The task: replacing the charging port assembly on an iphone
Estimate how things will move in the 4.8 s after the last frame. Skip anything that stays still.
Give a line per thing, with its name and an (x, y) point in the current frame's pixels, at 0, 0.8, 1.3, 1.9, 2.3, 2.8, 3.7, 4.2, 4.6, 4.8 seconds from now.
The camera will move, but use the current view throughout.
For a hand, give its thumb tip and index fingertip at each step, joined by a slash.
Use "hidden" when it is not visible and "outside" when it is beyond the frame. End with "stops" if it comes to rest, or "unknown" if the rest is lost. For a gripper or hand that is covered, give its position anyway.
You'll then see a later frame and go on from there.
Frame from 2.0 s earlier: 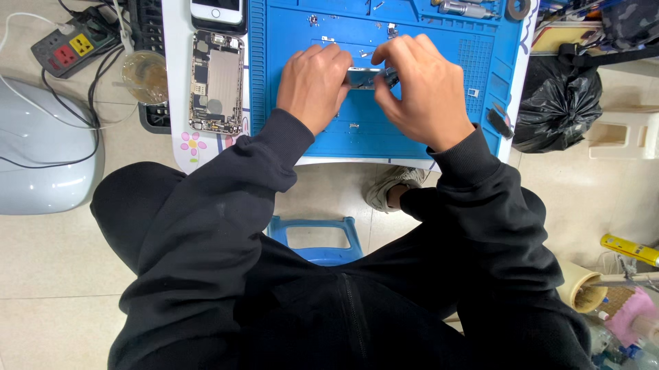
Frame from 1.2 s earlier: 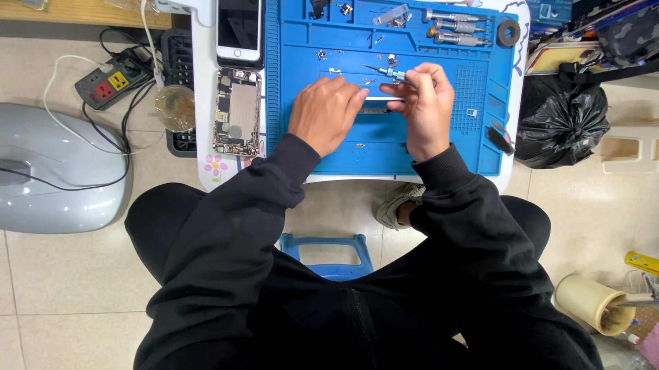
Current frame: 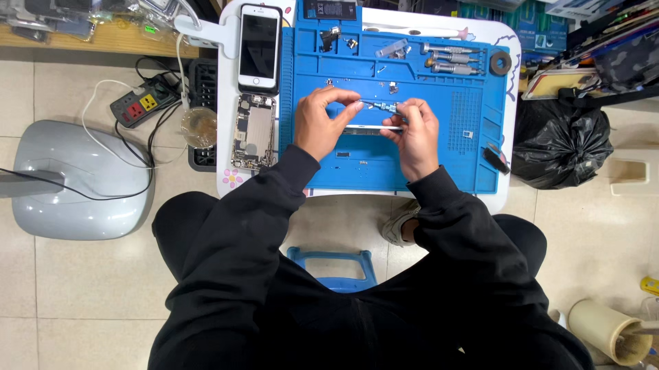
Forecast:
left hand: (359, 104)/(361, 98) (352, 99)/(353, 98) (403, 74)/(401, 76) (398, 50)/(395, 68) (418, 51)/(414, 55) (359, 149)/(358, 149) (351, 143)/(351, 146) (346, 143)/(353, 152) (349, 141)/(354, 145) (347, 141)/(354, 147)

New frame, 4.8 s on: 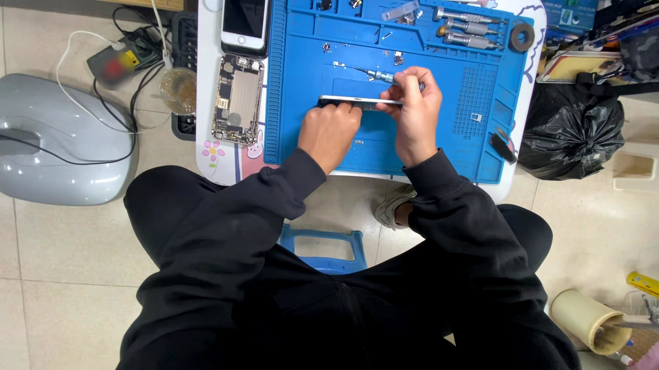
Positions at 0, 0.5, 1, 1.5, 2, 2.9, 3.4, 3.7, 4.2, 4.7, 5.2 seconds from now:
left hand: (341, 117)/(349, 125) (343, 116)/(349, 128) (354, 117)/(353, 126) (355, 123)/(357, 127) (351, 122)/(355, 134) (375, 133)/(368, 136) (378, 16)/(369, 20) (386, 11)/(378, 17) (389, 14)/(387, 10) (391, 18)/(384, 20) (329, 101)/(321, 81)

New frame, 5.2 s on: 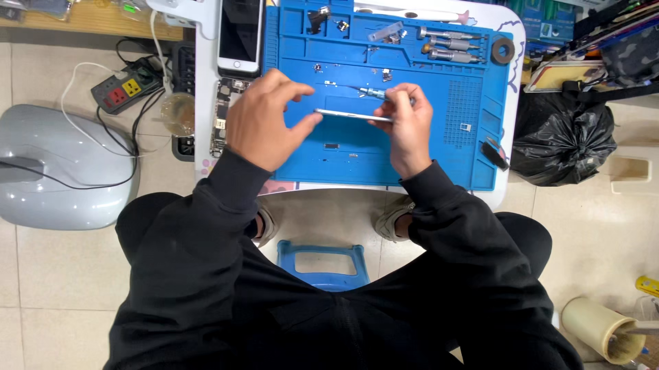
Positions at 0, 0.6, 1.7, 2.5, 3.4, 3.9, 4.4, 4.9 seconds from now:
white iPhone screen assembly: (353, 116) (351, 111) (366, 111) (356, 114) (345, 118) stops
light blue precision screwdriver: (375, 94) (394, 88) (398, 110) (417, 98) (363, 118) stops
left hand: (319, 114)/(310, 96) (329, 110)/(328, 110) (365, 111)/(362, 108) (320, 119)/(332, 114) stops
right hand: (389, 93)/(391, 95) (406, 86)/(404, 90) (381, 109)/(385, 108) (395, 98)/(401, 102) (346, 114)/(350, 115) stops

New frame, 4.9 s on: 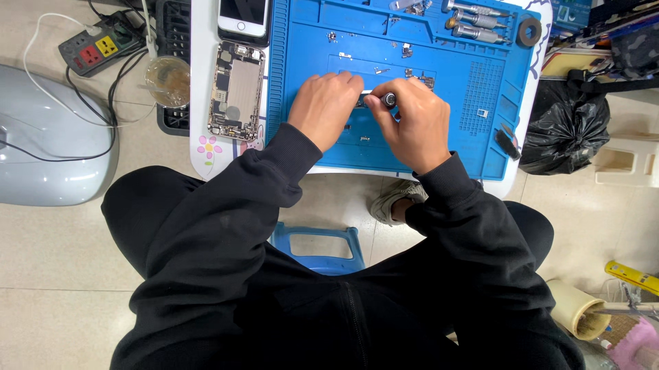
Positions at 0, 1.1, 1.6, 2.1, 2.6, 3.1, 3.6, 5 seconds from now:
light blue precision screwdriver: (389, 100) (388, 100) (388, 100) (390, 100) (387, 99) (370, 95) (375, 91) (378, 87)
right hand: (372, 96)/(375, 99) (370, 95)/(378, 101) (370, 95)/(378, 101) (373, 97)/(375, 100) (369, 95)/(377, 92) (364, 88)/(370, 93) (361, 80)/(375, 83) (364, 83)/(381, 82)

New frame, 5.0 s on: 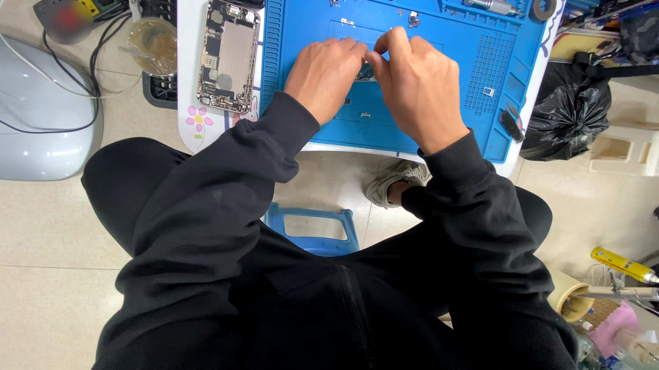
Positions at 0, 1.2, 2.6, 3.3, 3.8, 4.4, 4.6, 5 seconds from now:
light blue precision screwdriver: (385, 57) (383, 58) (388, 66) (384, 66) (386, 67) (387, 67) (387, 71) (389, 73)
right hand: (370, 51)/(389, 51) (381, 61)/(383, 52) (375, 56)/(387, 58) (381, 60)/(382, 58) (373, 58)/(386, 58) (379, 67)/(381, 58) (377, 70)/(377, 58) (379, 69)/(383, 61)

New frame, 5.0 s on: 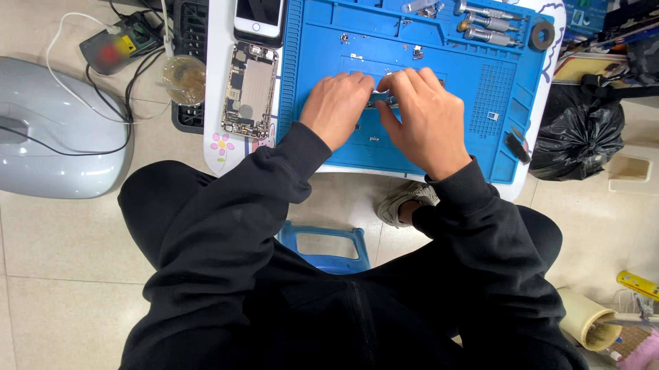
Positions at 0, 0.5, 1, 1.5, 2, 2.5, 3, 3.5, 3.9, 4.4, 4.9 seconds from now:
white iPhone screen assembly: (374, 99) (379, 101) (389, 97) stops
light blue precision screwdriver: (393, 102) (432, 92) (474, 52) (460, 61) (444, 72) (437, 68) (437, 66) (428, 83) (425, 83) (425, 83) (424, 77)
left hand: (352, 98)/(362, 96) (345, 97)/(359, 101) (380, 112)/(362, 101) (391, 96)/(363, 105) (398, 75)/(391, 78) (419, 44)/(421, 33) (432, 42)/(435, 42) (422, 18)/(421, 23) (442, 13)/(427, 25) (441, 12)/(423, 25) (405, 32)/(396, 35)
right hand: (384, 98)/(387, 92) (410, 89)/(422, 89) (486, 56)/(471, 42) (444, 52)/(442, 65) (422, 72)/(427, 78) (428, 69)/(435, 81) (429, 69)/(435, 82) (417, 75)/(438, 93) stops

